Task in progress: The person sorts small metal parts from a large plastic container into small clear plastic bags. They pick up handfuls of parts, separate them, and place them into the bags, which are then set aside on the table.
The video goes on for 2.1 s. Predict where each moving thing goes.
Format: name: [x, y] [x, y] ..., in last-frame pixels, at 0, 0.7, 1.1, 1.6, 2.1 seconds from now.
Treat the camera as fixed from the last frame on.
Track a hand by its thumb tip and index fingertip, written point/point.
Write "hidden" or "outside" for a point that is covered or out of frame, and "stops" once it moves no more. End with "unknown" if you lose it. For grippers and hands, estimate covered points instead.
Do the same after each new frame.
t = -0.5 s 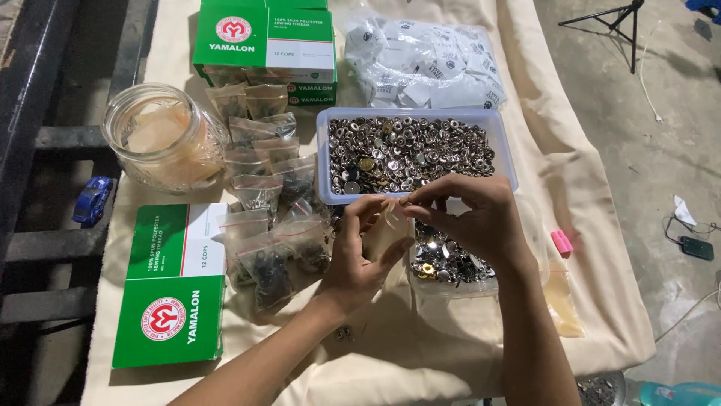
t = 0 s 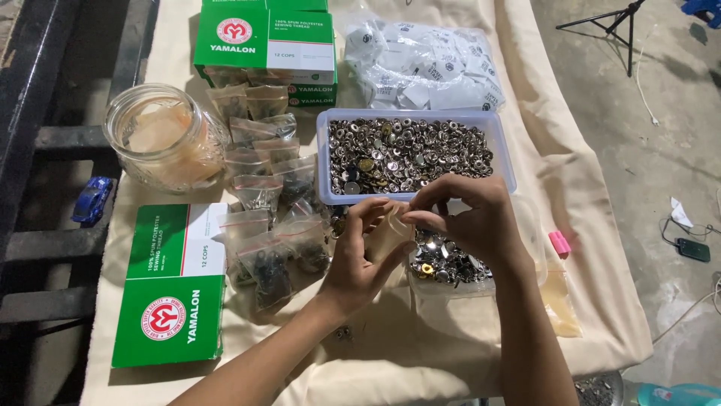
small clear plastic zip bag: [388, 230] [374, 220] stops
left hand: [416, 245]/[388, 201] [373, 224]/[380, 197] [381, 227]/[376, 198] stops
right hand: [407, 216]/[413, 205] [434, 147]/[431, 151] [395, 149]/[390, 139] [437, 163]/[431, 156] [421, 177]/[414, 159]

